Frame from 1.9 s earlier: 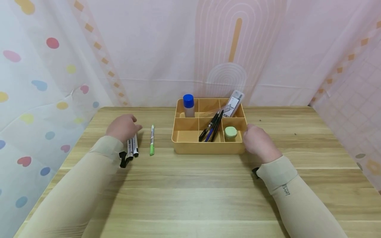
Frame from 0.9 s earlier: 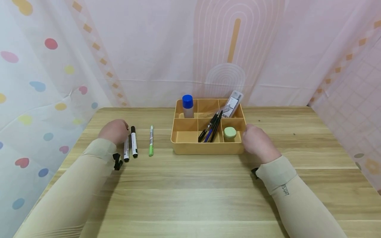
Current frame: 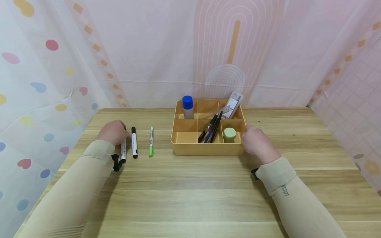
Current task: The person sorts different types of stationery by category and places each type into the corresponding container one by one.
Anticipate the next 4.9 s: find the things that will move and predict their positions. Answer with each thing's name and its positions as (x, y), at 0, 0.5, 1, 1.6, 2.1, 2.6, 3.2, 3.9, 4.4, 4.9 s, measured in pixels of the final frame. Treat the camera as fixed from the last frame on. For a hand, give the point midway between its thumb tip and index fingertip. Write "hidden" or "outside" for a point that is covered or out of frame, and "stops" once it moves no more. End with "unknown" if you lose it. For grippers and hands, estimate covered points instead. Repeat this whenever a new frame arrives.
white marker with black cap: (123, 147) (124, 137) (133, 128) (148, 120) (163, 116) (171, 116) (175, 116) (177, 118) (177, 119) (177, 122)
left hand: (119, 132) (116, 120) (123, 109) (136, 100) (150, 97) (159, 98) (164, 101) (166, 102) (168, 105) (169, 108)

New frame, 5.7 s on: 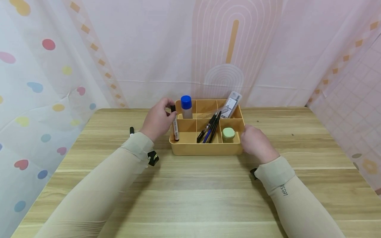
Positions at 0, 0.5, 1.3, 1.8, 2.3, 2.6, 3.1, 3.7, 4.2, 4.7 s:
white marker with black cap: (132, 132) (132, 132) (132, 132) (132, 132) (132, 132) (132, 132) (132, 132) (132, 132) (132, 132) (132, 144)
left hand: (167, 109) (167, 109) (167, 109) (166, 108) (157, 105) (150, 110) (142, 116) (129, 124) (127, 127) (126, 129)

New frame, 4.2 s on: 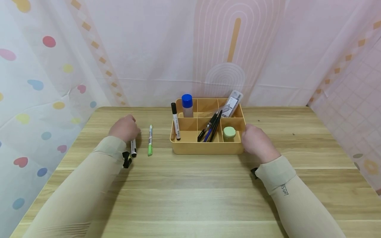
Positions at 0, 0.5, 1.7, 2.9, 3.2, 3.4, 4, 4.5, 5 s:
white marker with black cap: (133, 143) (133, 143) (133, 141) (136, 133) (137, 130) (138, 128) (145, 122) (151, 119) (158, 117)
left hand: (128, 126) (126, 128) (126, 126) (130, 115) (130, 113) (130, 111) (135, 104) (141, 100) (147, 98)

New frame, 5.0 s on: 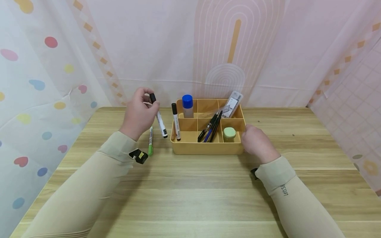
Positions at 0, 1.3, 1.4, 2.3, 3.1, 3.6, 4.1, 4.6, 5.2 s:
white marker with black cap: (159, 117) (172, 114) (173, 115) (178, 119) (180, 122) (180, 123) stops
left hand: (148, 98) (161, 98) (162, 98) (170, 104) (173, 108) (175, 109) stops

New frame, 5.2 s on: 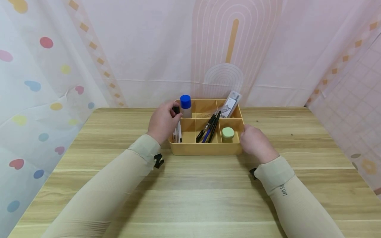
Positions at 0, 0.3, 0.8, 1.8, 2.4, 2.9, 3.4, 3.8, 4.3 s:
left hand: (173, 111) (173, 112) (173, 111) (157, 106) (149, 110) (145, 118) (143, 124) (144, 129) (144, 133)

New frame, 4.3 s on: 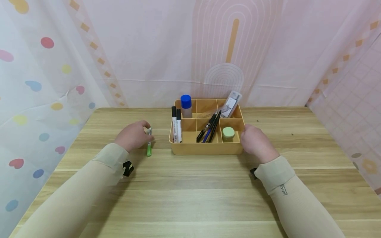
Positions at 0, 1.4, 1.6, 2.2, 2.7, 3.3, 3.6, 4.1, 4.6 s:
green and white highlighter pen: (149, 141) (150, 141) (150, 141) (149, 137) (144, 123) (148, 111) (153, 110) (165, 113) (172, 118)
left hand: (144, 133) (146, 141) (145, 141) (144, 137) (136, 126) (136, 116) (140, 114) (150, 116) (159, 119)

